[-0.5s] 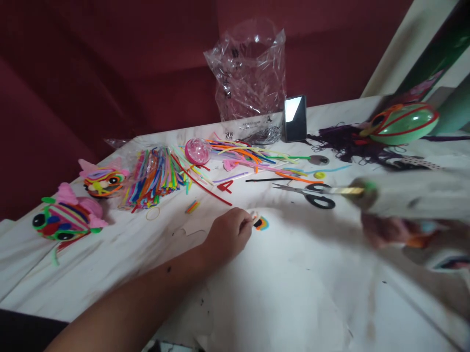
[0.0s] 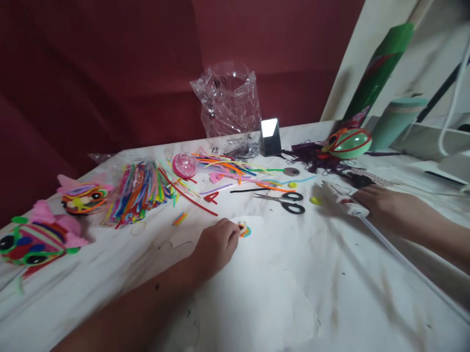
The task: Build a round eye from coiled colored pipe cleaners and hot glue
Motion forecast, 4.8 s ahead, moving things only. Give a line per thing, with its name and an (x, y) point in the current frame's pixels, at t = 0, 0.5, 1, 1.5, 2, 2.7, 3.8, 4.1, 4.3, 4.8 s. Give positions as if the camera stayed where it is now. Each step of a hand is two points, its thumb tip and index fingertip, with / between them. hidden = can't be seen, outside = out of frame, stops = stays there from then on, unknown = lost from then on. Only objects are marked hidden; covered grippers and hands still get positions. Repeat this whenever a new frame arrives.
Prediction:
white hot glue gun: (348, 202) (330, 197) (333, 205) stops
left hand: (235, 232)/(236, 240) (246, 244)/(243, 251) (254, 244)/(250, 251) (252, 258)/(251, 268) (258, 267)/(253, 273) (258, 270)/(254, 277) (259, 264)/(254, 258) stops
right hand: (364, 205)/(354, 208) (316, 212)/(315, 219) (261, 230)/(270, 238) (256, 227)/(265, 235) (259, 230)/(260, 235) (259, 231)/(255, 235) (257, 228)/(250, 229) (257, 228)/(246, 226) (256, 228)/(246, 231) (258, 224)/(255, 231)

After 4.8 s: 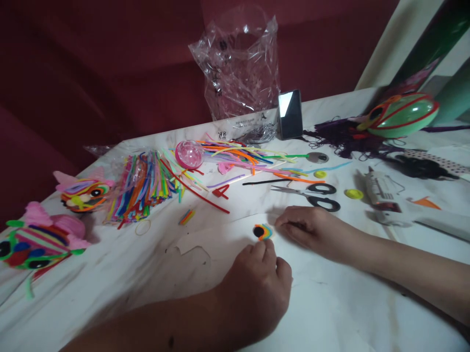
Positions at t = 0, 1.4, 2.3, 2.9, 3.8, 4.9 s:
left hand: (281, 271)/(276, 272) (283, 284)/(279, 287) stops
right hand: (281, 226)/(277, 234) (283, 230)/(266, 226) (282, 241)/(263, 239) (279, 243)/(260, 241) (301, 201)/(293, 206) (282, 231)/(264, 230)

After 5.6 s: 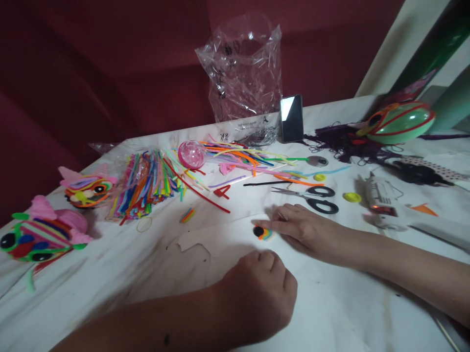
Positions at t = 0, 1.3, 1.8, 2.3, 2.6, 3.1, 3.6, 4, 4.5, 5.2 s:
left hand: (284, 282)/(278, 285) (282, 279)/(275, 285) (284, 283)/(278, 287) (255, 283)/(246, 279) (251, 281)/(246, 281) (230, 239)/(236, 243) (227, 229)/(230, 226) (231, 236)/(237, 238) (258, 300)/(251, 306) (204, 211)/(203, 220)
right hand: (278, 232)/(256, 226) (321, 191)/(302, 190) (431, 224)/(413, 211) unknown

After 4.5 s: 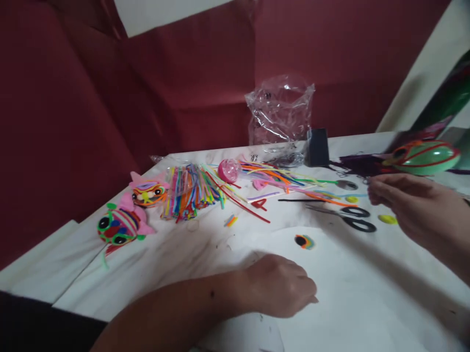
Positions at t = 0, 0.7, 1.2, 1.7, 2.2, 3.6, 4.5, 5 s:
small bent red pipe cleaner: (259, 204) (259, 204) (259, 204) (259, 204) (259, 204) (236, 206) (222, 191) (228, 207)
pink pipe cleaner: hidden hidden hidden hidden hidden hidden (288, 151) (311, 173)
left hand: (310, 291)/(302, 298) (254, 213)/(252, 221) (259, 234)/(265, 240) (261, 236)/(264, 244) (270, 239)/(263, 247) (237, 207)/(241, 209) (242, 203)/(245, 206) (253, 217)/(257, 223)

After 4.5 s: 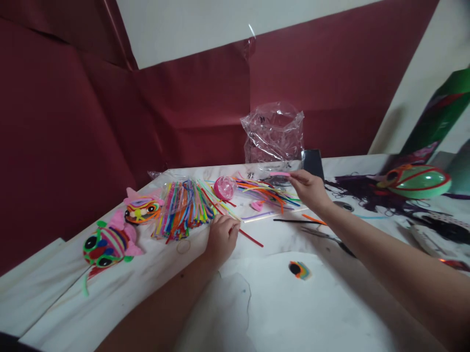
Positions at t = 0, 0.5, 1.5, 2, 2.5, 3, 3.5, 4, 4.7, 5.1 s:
small bent red pipe cleaner: (220, 209) (226, 226) stops
pink pipe cleaner: (283, 175) (308, 196) hidden hidden hidden (356, 223) stops
long purple pipe cleaner: hidden hidden (278, 176) (271, 185) (282, 177) (323, 217) (310, 240) (301, 252) (308, 245) (304, 257)
curved purple pipe cleaner: hidden hidden hidden (260, 208) (270, 205) stops
left hand: (238, 225)/(241, 228) (250, 241)/(254, 247) (250, 241)/(252, 249) (249, 241)/(251, 248) (248, 240)/(251, 244) (267, 252)/(279, 250) (270, 246)/(276, 250) (289, 256)/(289, 258) (278, 251)/(274, 255) (277, 258)/(281, 263)
right hand: (288, 178)/(282, 177) (293, 190)/(293, 194) (277, 182)/(278, 181) (267, 190)/(268, 187) (280, 183)/(283, 182) (333, 212)/(338, 224) (331, 243)/(335, 254) (308, 256)/(300, 260) (313, 253)/(308, 250) (312, 254)/(308, 262)

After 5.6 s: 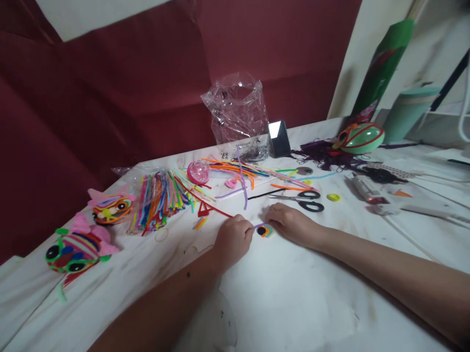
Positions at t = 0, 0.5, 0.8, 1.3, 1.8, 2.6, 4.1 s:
right hand: (269, 220)/(266, 226) (279, 224)/(269, 228) (280, 225)/(272, 230) (280, 225)/(272, 231) (276, 223)/(269, 228) stops

